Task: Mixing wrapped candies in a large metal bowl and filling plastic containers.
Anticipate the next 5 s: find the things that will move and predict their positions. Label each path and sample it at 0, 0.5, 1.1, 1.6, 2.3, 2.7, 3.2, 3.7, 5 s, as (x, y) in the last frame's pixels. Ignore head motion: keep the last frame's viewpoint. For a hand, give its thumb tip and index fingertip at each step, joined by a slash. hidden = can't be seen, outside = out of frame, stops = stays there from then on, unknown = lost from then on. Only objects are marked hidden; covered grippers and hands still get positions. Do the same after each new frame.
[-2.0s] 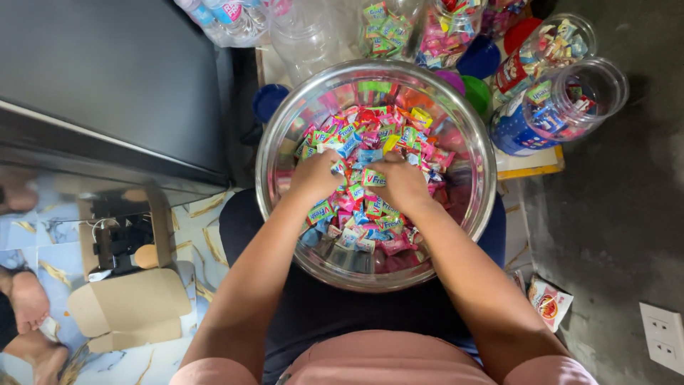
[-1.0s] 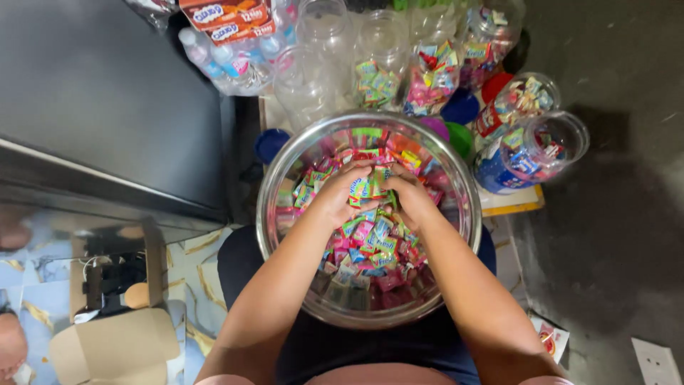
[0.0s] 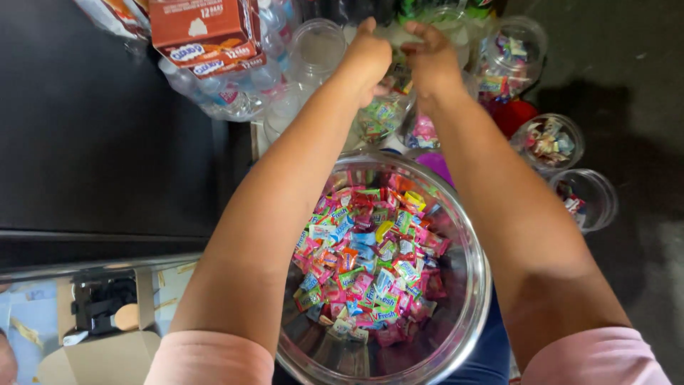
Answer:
handful of green wrapped candies: hidden hidden hidden (305, 204) (342, 217) (366, 225) (351, 237) (352, 216) hidden
left hand: (384, 52)/(376, 20) (375, 99)/(381, 105) (317, 225)/(317, 221) (307, 214)/(309, 197) (318, 215)/(316, 207) (324, 213)/(323, 208) (304, 224)/(302, 218) (349, 217)/(345, 209) (355, 64)/(361, 24)
right hand: (408, 60)/(408, 25) (413, 104)/(414, 71) (349, 223)/(331, 215) (350, 207)/(358, 206) (334, 244)/(336, 234) (372, 210)/(369, 205) (361, 225)/(338, 209) (360, 222)/(359, 199) (407, 61)/(408, 36)

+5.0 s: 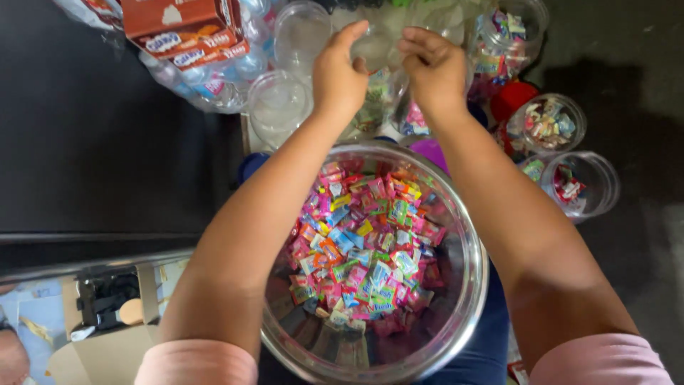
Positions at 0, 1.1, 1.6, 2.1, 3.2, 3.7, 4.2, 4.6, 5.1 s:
handful of green wrapped candies: hidden (407, 209) (400, 205) (394, 202) (404, 214) (413, 214) (390, 208) (386, 125) (383, 54)
left hand: (357, 60)/(363, 20) (346, 201)/(346, 198) (352, 206)/(350, 200) (322, 204)/(329, 200) (345, 225)/(344, 218) (350, 224)/(350, 209) (374, 194)/(384, 196) (375, 104)/(396, 97) (363, 51)/(366, 14)
right hand: (408, 56)/(408, 32) (404, 208)/(409, 196) (372, 233)/(373, 209) (399, 205)/(396, 207) (395, 222)/(407, 209) (411, 213)/(409, 203) (412, 195)/(398, 189) (398, 139)/(391, 105) (390, 59)/(383, 31)

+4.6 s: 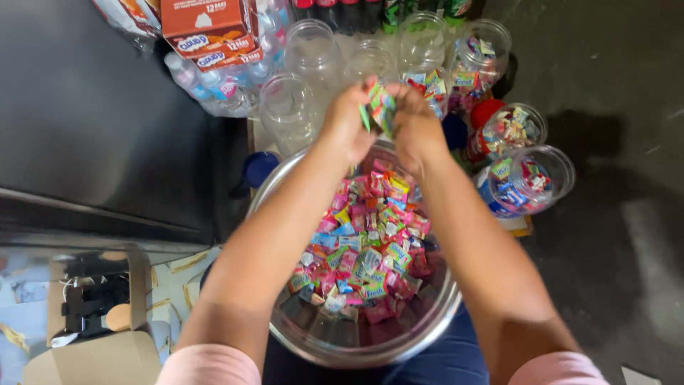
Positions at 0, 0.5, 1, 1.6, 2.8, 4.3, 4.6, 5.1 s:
handful of green wrapped candies: (379, 109) (377, 44) hidden hidden hidden hidden hidden hidden
left hand: (369, 89)/(389, 83) (358, 41)/(362, 6) (369, 126)/(369, 129) (347, 200)/(349, 197) (333, 247)/(332, 237) (332, 213)/(337, 204) (336, 219)/(336, 208) (330, 229)/(332, 235)
right hand: (391, 123)/(384, 90) (383, 49)/(377, 22) (404, 128)/(398, 120) (382, 237)/(385, 222) (363, 237)/(361, 231) (362, 216)/(372, 213) (361, 216)/(367, 223) (350, 254)/(344, 249)

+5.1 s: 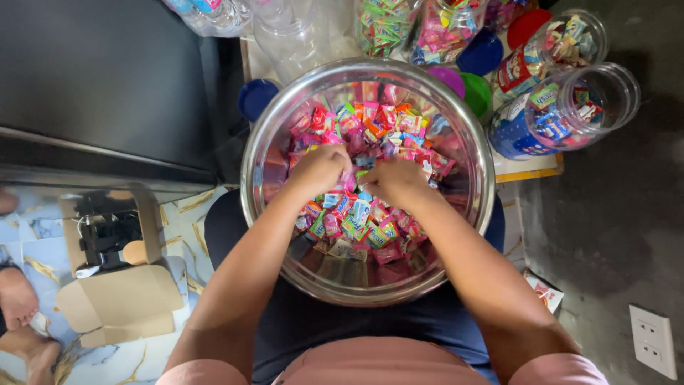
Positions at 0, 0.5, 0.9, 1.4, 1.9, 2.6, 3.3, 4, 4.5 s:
handful of green wrapped candies: (403, 157) (399, 164) (396, 170) (391, 152) (418, 98) outside hidden hidden hidden
left hand: (345, 162)/(348, 169) (353, 173)/(347, 171) (356, 172)/(355, 159) (396, 177)/(384, 150) (390, 62)/(402, 51) outside outside (325, 170)/(331, 169) (321, 168)/(324, 161)
right hand: (366, 189)/(360, 184) (403, 139)/(401, 131) (391, 157)/(382, 137) (407, 127)/(389, 119) (437, 65)/(412, 61) outside outside (387, 189)/(386, 175) (385, 184)/(381, 145)

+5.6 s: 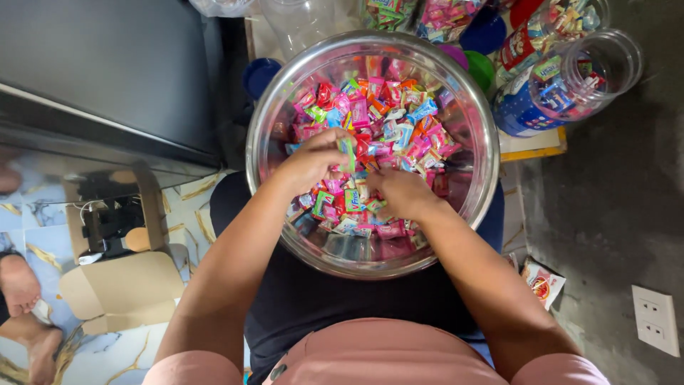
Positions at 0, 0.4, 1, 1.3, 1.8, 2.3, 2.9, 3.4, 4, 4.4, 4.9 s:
handful of green wrapped candies: (346, 153) (385, 164) (358, 222) (347, 220) (398, 169) (401, 159) (393, 106) outside hidden hidden hidden
pile of assorted wrapped candies: (370, 159) (370, 159) (370, 159) (370, 159) (370, 159) (370, 159) (370, 159) (370, 159) (370, 159) (382, 152) (374, 156)
left hand: (348, 157)/(353, 140) (368, 200)/(359, 188) (338, 173)/(339, 175) (326, 210)/(329, 193) (333, 158)/(333, 157) (324, 148)/(331, 150) (378, 91)/(386, 76) outside outside (333, 192)/(340, 180) (325, 182)/(329, 176)
right hand: (379, 221)/(368, 194) (381, 176)/(388, 163) (352, 225)/(334, 207) (356, 220)/(349, 212) (390, 169)/(390, 163) (377, 165)/(391, 164) (428, 89)/(405, 85) outside outside (355, 199)/(349, 176) (378, 157)/(374, 139)

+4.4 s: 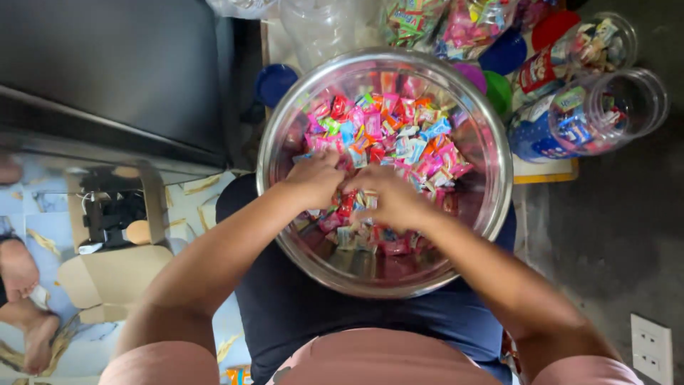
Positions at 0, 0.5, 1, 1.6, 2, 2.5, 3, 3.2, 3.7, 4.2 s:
pile of assorted wrapped candies: (383, 169) (375, 170) (378, 168) (375, 166) (374, 165) (374, 165) (376, 168) (375, 168) (369, 168) (377, 172)
left hand: (330, 205)/(338, 193) (323, 194)/(328, 187) (336, 165)/(335, 162) (363, 182)/(370, 180) (316, 146)/(321, 145) (345, 192)/(358, 188) (343, 165)/(355, 151) (336, 166)/(342, 134) (368, 182)/(377, 157) (357, 176)/(349, 135)
right hand: (353, 214)/(348, 191) (378, 173)/(375, 154) (381, 181)/(360, 161) (399, 197)/(391, 182) (422, 155)/(418, 140) (422, 168)/(419, 135) (397, 190)/(385, 172) (395, 205)/(385, 188) (418, 152)/(422, 136) (409, 168)/(427, 119)

